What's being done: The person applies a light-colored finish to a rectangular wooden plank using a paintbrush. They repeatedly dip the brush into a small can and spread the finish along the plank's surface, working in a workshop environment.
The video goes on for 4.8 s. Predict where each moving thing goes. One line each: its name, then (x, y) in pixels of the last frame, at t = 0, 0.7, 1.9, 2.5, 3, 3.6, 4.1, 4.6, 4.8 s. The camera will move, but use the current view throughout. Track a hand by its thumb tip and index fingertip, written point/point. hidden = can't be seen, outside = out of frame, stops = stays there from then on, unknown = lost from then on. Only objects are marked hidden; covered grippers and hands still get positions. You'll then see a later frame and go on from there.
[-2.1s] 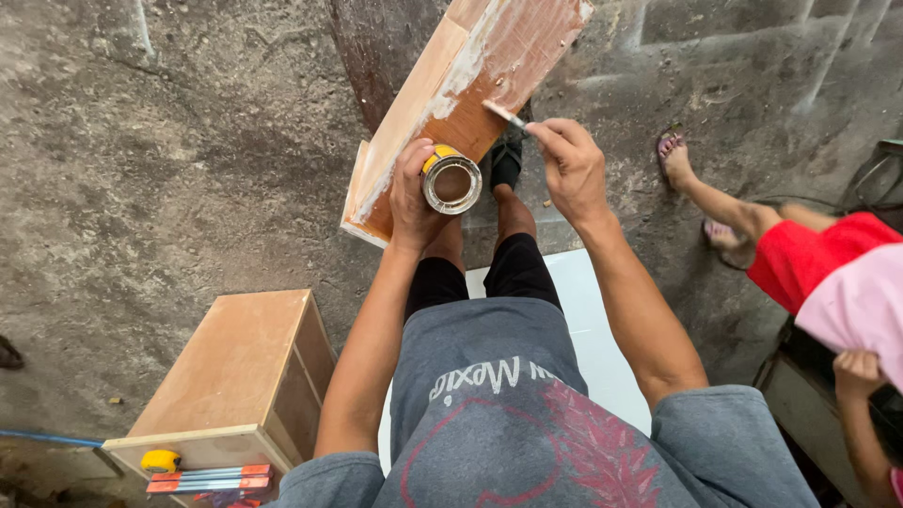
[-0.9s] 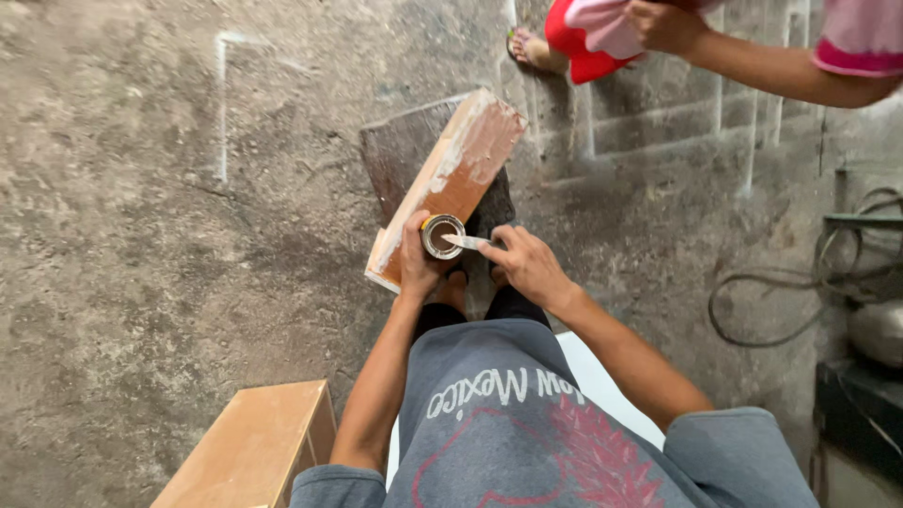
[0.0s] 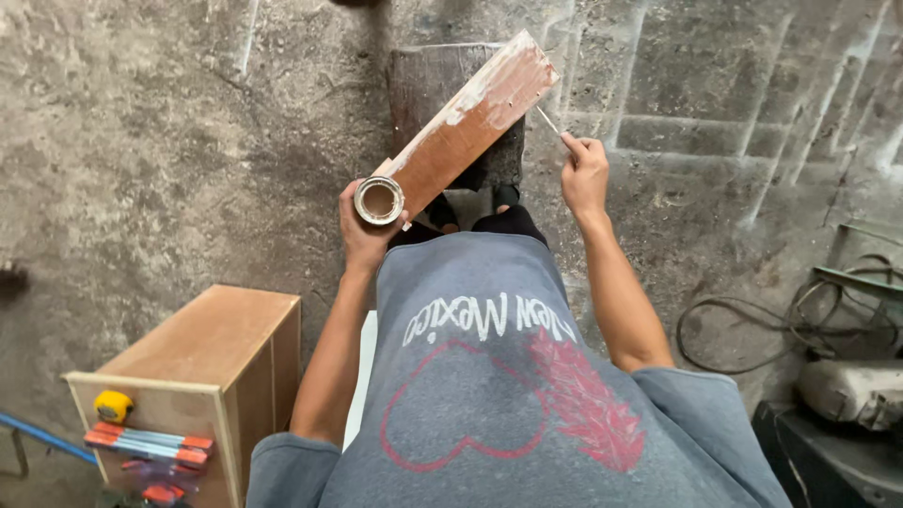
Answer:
small yellow can of filler: (378, 200) (422, 237) (403, 244) (338, 266) (354, 269) (356, 272) (376, 266) (386, 270) (381, 272)
knife with black handle: (559, 133) (556, 117) (464, 209) (401, 254) (394, 264) (387, 274) (406, 264) (390, 277) (392, 274)
left hand: (409, 214)/(365, 182) (454, 239)/(403, 221) (435, 244)/(379, 234) (369, 267)/(304, 261) (383, 265)/(319, 265) (381, 268)/(321, 269) (404, 267)/(343, 257) (407, 268)/(352, 262) (408, 271)/(349, 265)
right hand: (573, 153)/(565, 133) (568, 135)/(562, 117) (492, 210)/(477, 204) (431, 252)/(401, 256) (427, 269)/(397, 268) (425, 278)/(397, 275) (436, 253)/(413, 256) (409, 271)/(413, 263) (401, 269)/(416, 262)

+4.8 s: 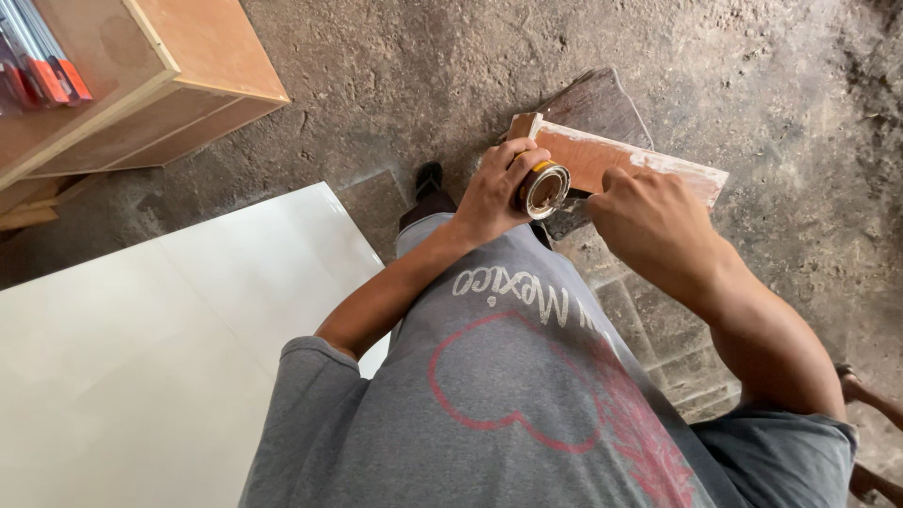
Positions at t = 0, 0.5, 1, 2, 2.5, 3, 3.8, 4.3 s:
small yellow can of filler: (542, 188) (534, 168) (535, 154) (590, 244) (502, 158) (487, 161) (494, 165) (566, 219)
knife with black handle: (581, 202) (609, 180) (633, 172) (682, 300) (706, 216) (737, 219) (646, 202) (696, 236)
left hand: (545, 211)/(547, 155) (541, 195)/(528, 135) (545, 191)/(530, 125) (588, 286)/(597, 218) (517, 200)/(500, 127) (502, 191)/(481, 129) (504, 198)/(491, 128) (579, 247)/(559, 189)
right hand: (601, 207)/(610, 216) (628, 181)/(640, 191) (656, 180)/(653, 173) (693, 332)/(685, 323) (711, 237)/(721, 218) (721, 258)/(747, 245) (651, 223)/(670, 209) (707, 257)/(725, 243)

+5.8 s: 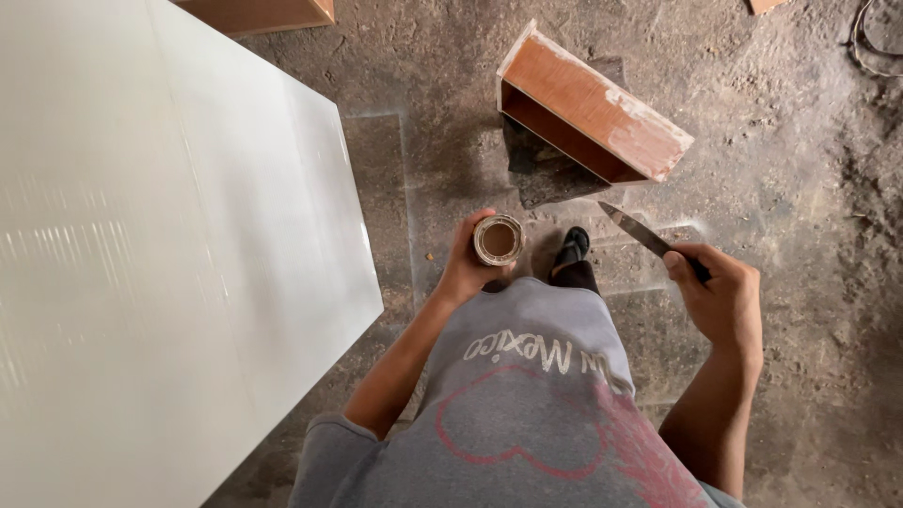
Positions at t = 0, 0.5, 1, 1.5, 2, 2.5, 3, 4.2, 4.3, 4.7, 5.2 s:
small yellow can of filler: (497, 240) (588, 203) (648, 192) (626, 134) (676, 125) (754, 154) (764, 131) (671, 208) (667, 200) (700, 171) (706, 161)
knife with black handle: (653, 241) (832, 206) (902, 135) outside outside outside outside (843, 63) (845, 49) (859, 5) outside
left hand: (513, 265)/(492, 215) (622, 229)/(586, 182) (685, 207)/(638, 174) (661, 149)/(615, 114) (715, 134)/(657, 110) (793, 150)/(732, 139) (811, 134)/(743, 117) (705, 213)/(646, 196) (705, 207)/(643, 190) (737, 174)/(680, 158) (743, 162)/(679, 151)
right hand: (669, 255)/(673, 246) (844, 228)/(846, 218) outside outside outside outside outside outside/(880, 33) outside/(881, 17) outside outside

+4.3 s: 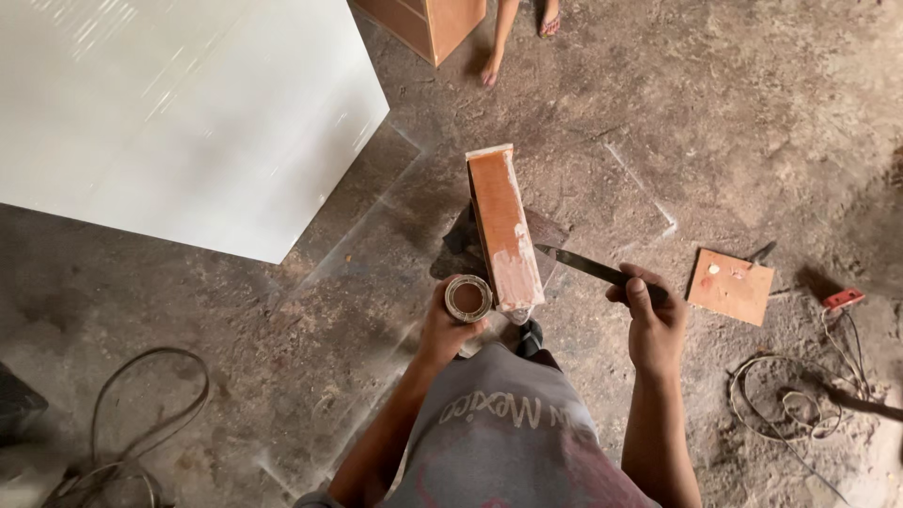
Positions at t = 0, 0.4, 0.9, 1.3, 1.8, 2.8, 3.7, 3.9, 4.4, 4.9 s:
small yellow can of filler: (467, 298) (498, 295) (506, 292) (502, 286) (498, 279) (498, 284) (498, 286) (501, 283) (504, 287) (510, 290)
knife with black handle: (600, 271) (636, 263) (638, 250) (631, 241) (622, 226) (621, 236) (617, 251) (602, 266) (594, 280) (606, 283)
left hand: (484, 322)/(459, 279) (517, 317)/(494, 277) (525, 311)/(498, 272) (520, 306)/(490, 269) (516, 302)/(483, 264) (517, 303)/(486, 266) (517, 307)/(485, 267) (515, 307)/(486, 266) (521, 309)/(489, 266) (527, 312)/(496, 268)
right hand: (636, 282)/(627, 269) (672, 272)/(661, 260) (673, 256)/(663, 247) (667, 242)/(657, 236) (657, 230)/(644, 226) (660, 240)/(652, 232) (654, 255)/(644, 246) (637, 273)/(629, 263) (625, 284)/(616, 272) (635, 288)/(626, 277)

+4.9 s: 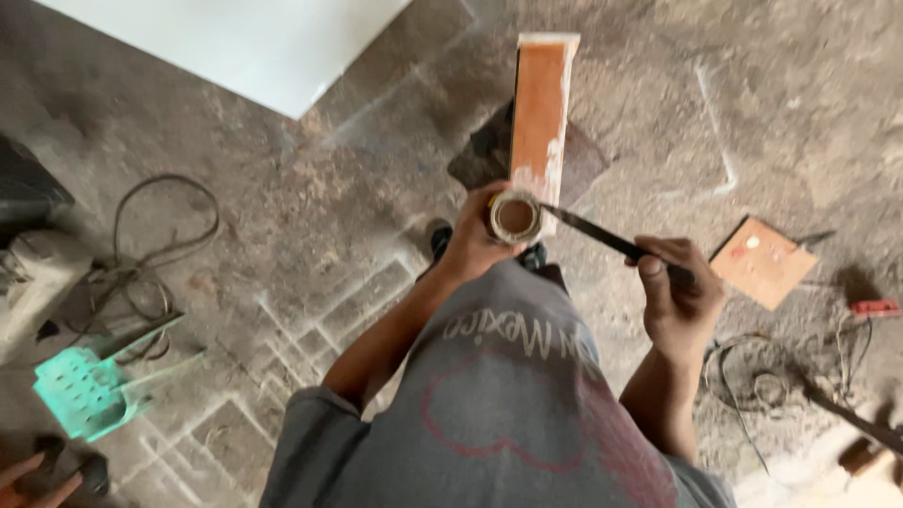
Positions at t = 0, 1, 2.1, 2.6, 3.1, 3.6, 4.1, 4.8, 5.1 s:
small yellow can of filler: (514, 216) (533, 231) (544, 164) (554, 120) (559, 101) (542, 103) (520, 119) (530, 134) (528, 136)
knife with black handle: (617, 243) (588, 251) (603, 141) (602, 106) (632, 92) (634, 73) (620, 37) (573, 59) (580, 57)
left hand: (524, 245)/(505, 187) (533, 255)/(529, 196) (549, 191)/(534, 126) (566, 145)/(537, 87) (582, 112)/(536, 77) (567, 110)/(520, 84) (547, 119)/(497, 109) (555, 133)/(507, 122) (554, 137)/(505, 124)
right hand: (647, 258)/(643, 243) (597, 253)/(593, 242) (616, 141)/(613, 129) (616, 102)/(613, 95) (669, 70)/(657, 74) (672, 41)/(659, 54) (654, 12)/(643, 20) (603, 61)/(593, 57) (600, 58)/(596, 54)

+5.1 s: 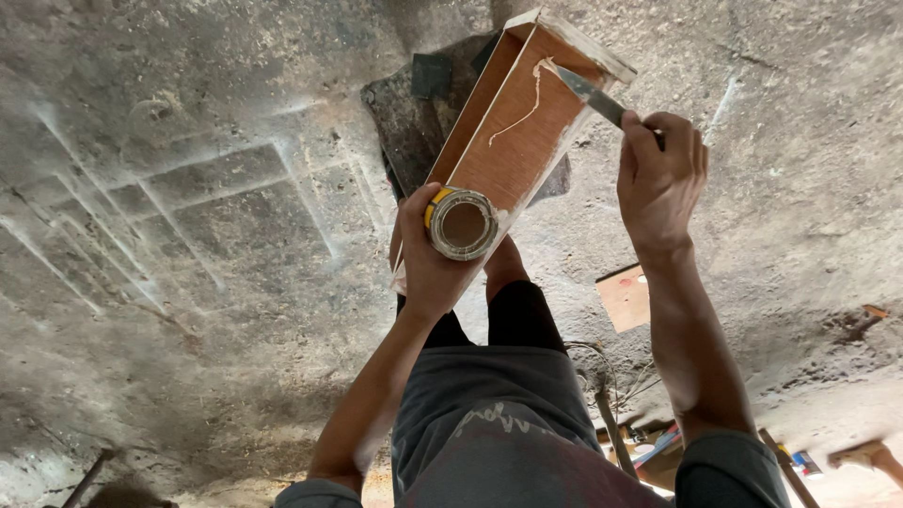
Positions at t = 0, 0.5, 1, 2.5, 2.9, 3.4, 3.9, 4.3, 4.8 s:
knife with black handle: (605, 106) (602, 95) (601, 89) (562, 84) (589, 68) (577, 106) (568, 91) (572, 72) (567, 79)
right hand: (630, 129)/(629, 121) (616, 124)/(608, 108) (615, 118)/(611, 99) (586, 101)/(576, 89) (601, 102)/(591, 89) (593, 138)/(581, 131) (593, 113)/(579, 105) (594, 103)/(581, 89) (588, 114)/(572, 98)

